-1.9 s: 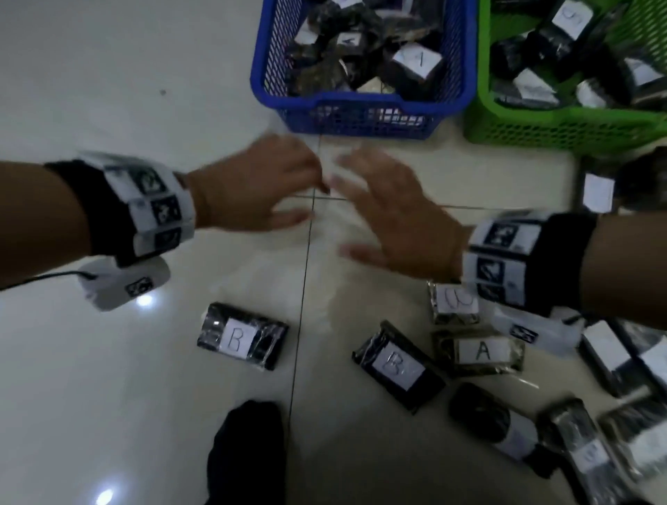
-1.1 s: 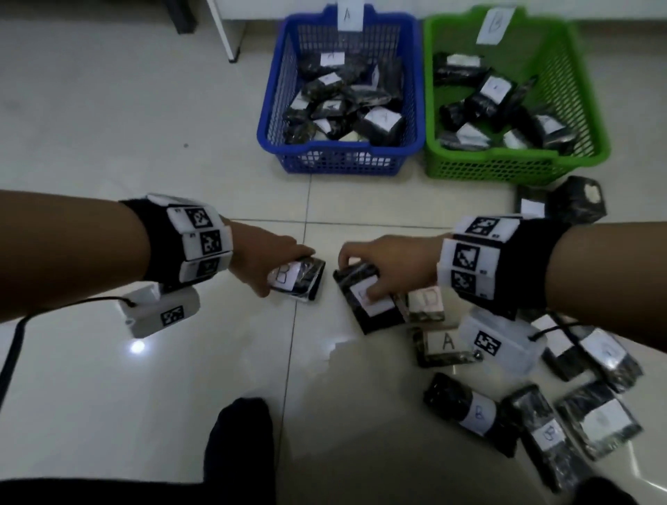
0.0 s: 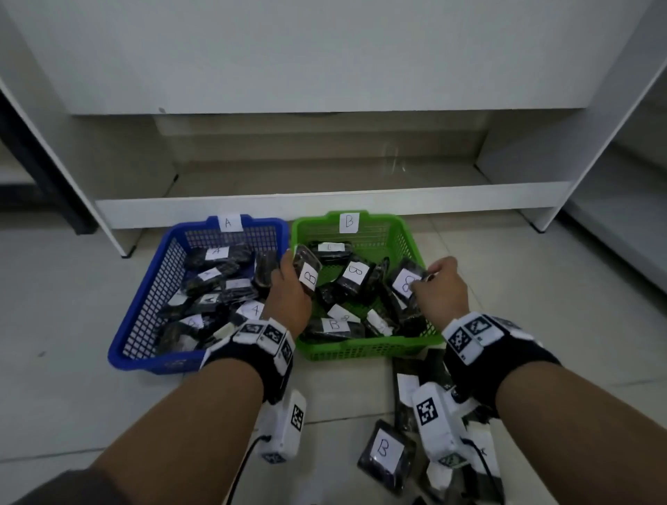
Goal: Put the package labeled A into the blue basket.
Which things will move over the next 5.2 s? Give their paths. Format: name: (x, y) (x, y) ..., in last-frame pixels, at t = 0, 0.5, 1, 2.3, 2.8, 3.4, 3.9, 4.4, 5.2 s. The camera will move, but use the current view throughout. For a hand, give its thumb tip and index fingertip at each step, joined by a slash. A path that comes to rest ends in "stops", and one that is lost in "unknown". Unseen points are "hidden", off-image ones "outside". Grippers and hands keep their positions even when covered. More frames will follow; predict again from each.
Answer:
black wrapped package labeled B: (306, 271) (319, 256) (326, 259) (320, 270) stops
flat black package labeled B: (405, 283) (391, 270) (377, 288) stops
small black package labeled B: (387, 454) (387, 454) (387, 454) (387, 454) (376, 461) (331, 289) (324, 306) (321, 307) (316, 308)
small dark package labeled A: hidden hidden hidden (476, 416) (476, 416) (430, 366) (429, 349) (282, 296) (230, 338)
left hand: (302, 297)/(286, 256) (310, 269)/(304, 258) (313, 266)/(314, 256) (387, 465)/(400, 413) (366, 492)/(378, 432) (328, 309)/(328, 265) (318, 311)/(316, 299) (189, 317)/(193, 310) (186, 361)/(183, 361)
right hand: (417, 281)/(430, 272) (388, 282)/(396, 266) (377, 303)/(384, 286) (461, 482)/(446, 432) (463, 489)/(444, 462) (430, 367)/(429, 356) (433, 352)/(433, 334) (294, 303)/(290, 288) (251, 334)/(246, 329)

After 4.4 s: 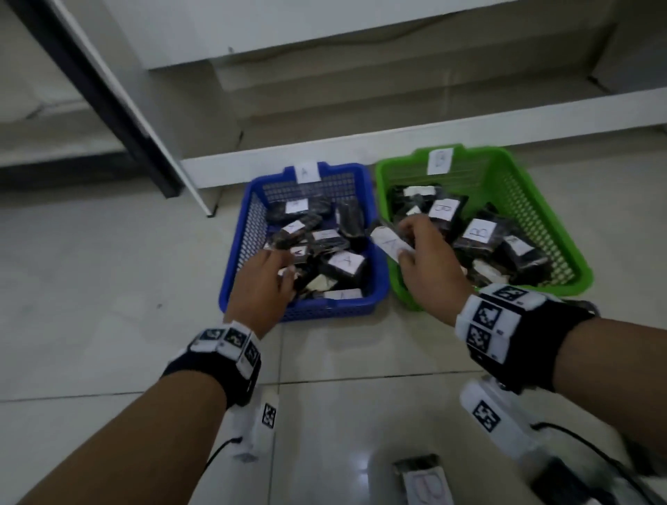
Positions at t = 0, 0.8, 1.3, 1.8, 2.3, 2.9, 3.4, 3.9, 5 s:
small dark package labeled A: (390, 242) (337, 285) (345, 284) stops
olive shiny package labeled A: outside outside outside outside (374, 481) (319, 267) (321, 270) (322, 268) (315, 273)
small package with red B label: (424, 483) (424, 483) (424, 483) (424, 483) (425, 466) (469, 248) (444, 252) (430, 251) hidden
left hand: (291, 267)/(292, 260) (293, 310)/(288, 310) (431, 491)/(435, 437) outside (359, 504)/(367, 461) (326, 279)/(319, 252) (308, 269)/(314, 256) (313, 265)/(308, 261) outside
right hand: (403, 249)/(397, 232) (353, 283)/(345, 279) outside/(482, 474) (477, 500)/(436, 430) (434, 479)/(409, 445) (476, 246)/(470, 227) (458, 259)/(448, 257) (437, 264)/(437, 262) outside

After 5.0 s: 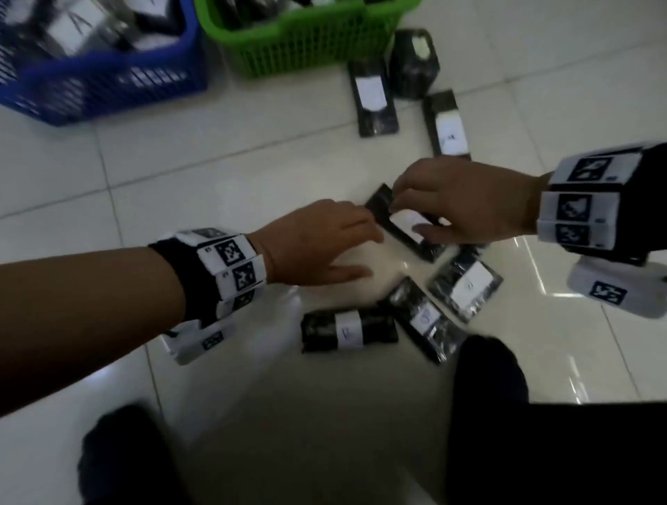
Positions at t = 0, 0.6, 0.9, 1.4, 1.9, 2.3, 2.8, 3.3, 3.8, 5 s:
black roll-shaped package labeled B: (349, 329) (354, 324) (352, 297) outside outside outside outside stops
long shiny package with blue B label: (423, 319) (426, 321) (425, 308) outside outside outside outside outside stops
long flat black package with faint B label: (407, 223) (407, 223) (407, 223) (407, 223) (407, 223) (407, 223) (407, 223) (407, 223) (409, 227) outside
plastic-wrapped dark package labeled B: (451, 206) (451, 206) (451, 206) (451, 206) (451, 206) (451, 206) (451, 206) (451, 206) (451, 206) outside
left hand: (370, 268)/(375, 239) (347, 344)/(342, 306) (346, 311)/(355, 272) outside outside outside outside (318, 48)/outside (393, 227)/(409, 186) outside
right hand: (410, 227)/(396, 208) (440, 320)/(393, 279) (428, 306)/(399, 275) outside outside outside outside (404, 18)/outside (451, 213)/(444, 185) outside

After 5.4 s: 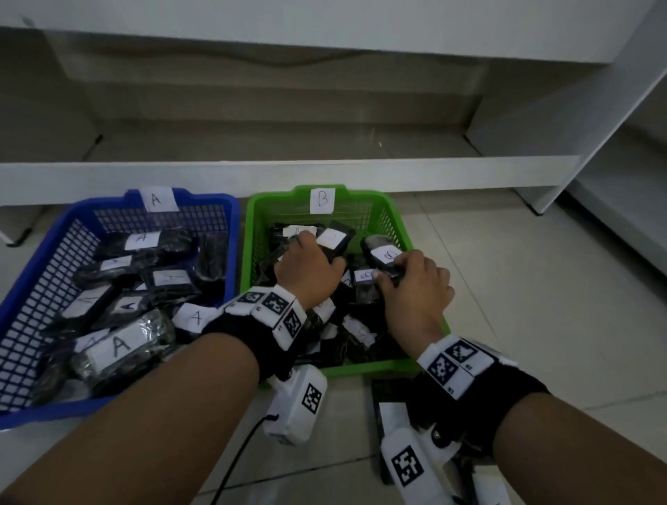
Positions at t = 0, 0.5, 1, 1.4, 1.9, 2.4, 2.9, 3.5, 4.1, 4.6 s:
long flat black package with faint B label: (331, 239) (346, 238) (341, 241) stops
wide shiny package labeled B: outside outside outside outside outside outside (167, 310) (220, 264) (336, 265) (334, 264)
long black box package labeled A: (490, 486) (490, 486) (490, 486) (490, 486) (482, 490) (467, 504) (301, 266) (309, 168) (424, 218) (278, 198)
left hand: (338, 256)/(312, 242) (349, 257)/(347, 228) (376, 301)/(390, 287) outside outside outside (139, 340)/(142, 305) (207, 277)/(195, 253) (345, 273)/(323, 248) (115, 243)/(112, 236)
right hand: (377, 271)/(396, 262) (377, 280)/(393, 251) (425, 305)/(444, 273) outside/(532, 468) outside/(493, 457) outside/(459, 471) (310, 320)/(313, 248) (304, 201)/(321, 156) (424, 238)/(435, 209) (283, 220)/(283, 194)

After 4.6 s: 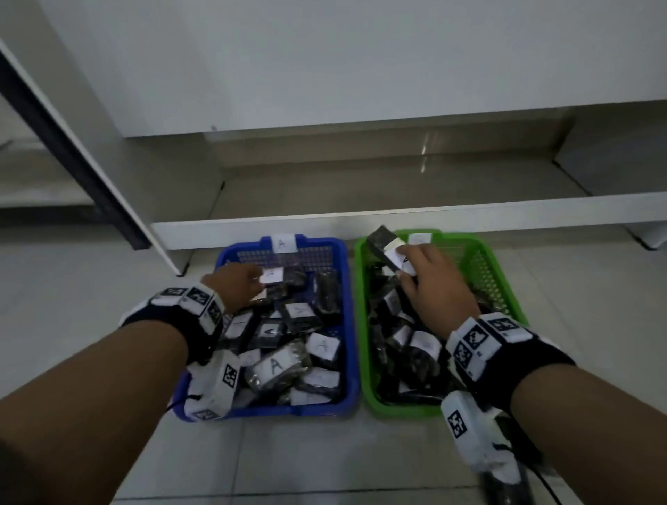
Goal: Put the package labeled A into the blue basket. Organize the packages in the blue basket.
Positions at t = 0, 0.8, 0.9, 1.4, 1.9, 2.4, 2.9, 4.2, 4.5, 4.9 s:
long black box package labeled A: (393, 252) (306, 288) stops
slim black package with white label: (505, 481) (505, 481) (505, 481) (505, 481) (508, 460) (518, 504) (440, 282) hidden hidden hidden
black cube package with yellowish label: (550, 446) (550, 446) (550, 446) (550, 446) (550, 457) (601, 437) (568, 299) (296, 287) (306, 252) (299, 254)
left hand: (269, 285)/(261, 278) (215, 321)/(208, 321) (218, 321)/(211, 318) (415, 328)/(416, 319) (499, 504)/(522, 490) outside/(519, 476) (436, 294)/(436, 271) (214, 317)/(216, 299) (222, 306)/(218, 299) (224, 306)/(222, 308)
right hand: (401, 273)/(398, 250) (302, 314)/(315, 279) (324, 308)/(331, 277) (560, 416)/(562, 384) (549, 485)/(539, 409) (591, 457)/(605, 405) (555, 312)/(582, 292) (295, 290)/(314, 271) (303, 255)/(325, 243) (304, 257)/(317, 246)

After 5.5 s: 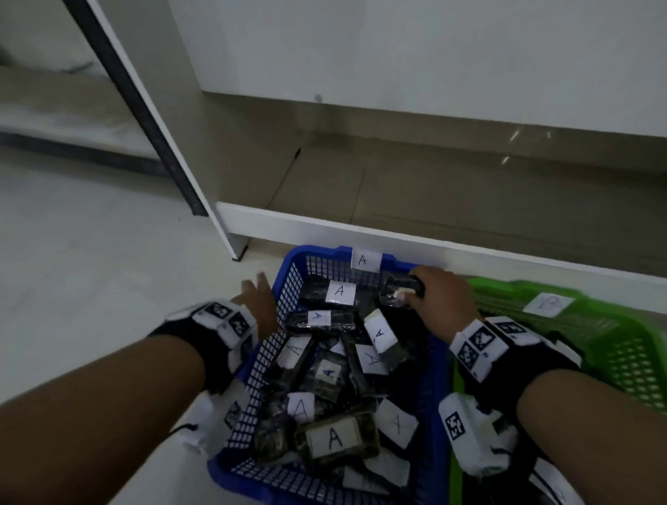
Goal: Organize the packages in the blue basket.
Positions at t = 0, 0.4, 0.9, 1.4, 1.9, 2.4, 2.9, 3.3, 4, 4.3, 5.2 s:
long black box package labeled A: (382, 334) (391, 338) (389, 336) (317, 343) (319, 340) (317, 340) (317, 340) (317, 340) (317, 340) (317, 340) (328, 336)
black cube package with yellowish label: (399, 291) (413, 296) (405, 286) (321, 271) (313, 283) (321, 290) (320, 289) (320, 290) (321, 284) (319, 290) (403, 299)
dark plastic-wrapped oblong package: hidden hidden hidden hidden (405, 338) (408, 355) (407, 301) (396, 305) (399, 319) (394, 323) (397, 340)
left hand: (278, 316)/(263, 280) (371, 333)/(382, 307) (367, 318)/(382, 302) (294, 338)/(306, 320) (296, 334)/(310, 315) (305, 296)/(332, 272) (302, 292)/(330, 274) (305, 295)/(331, 274) (307, 294)/(329, 260) (309, 303)/(313, 266) (319, 374)/(325, 305)
right hand: (398, 290)/(408, 284) (420, 295)/(418, 281) (414, 286)/(415, 275) (332, 268)/(343, 256) (392, 284)/(399, 276) (402, 345)/(383, 312) (406, 298)/(408, 283) (391, 318)/(404, 299) (398, 342)/(408, 323) (378, 320)/(386, 300) (401, 321)/(404, 288)

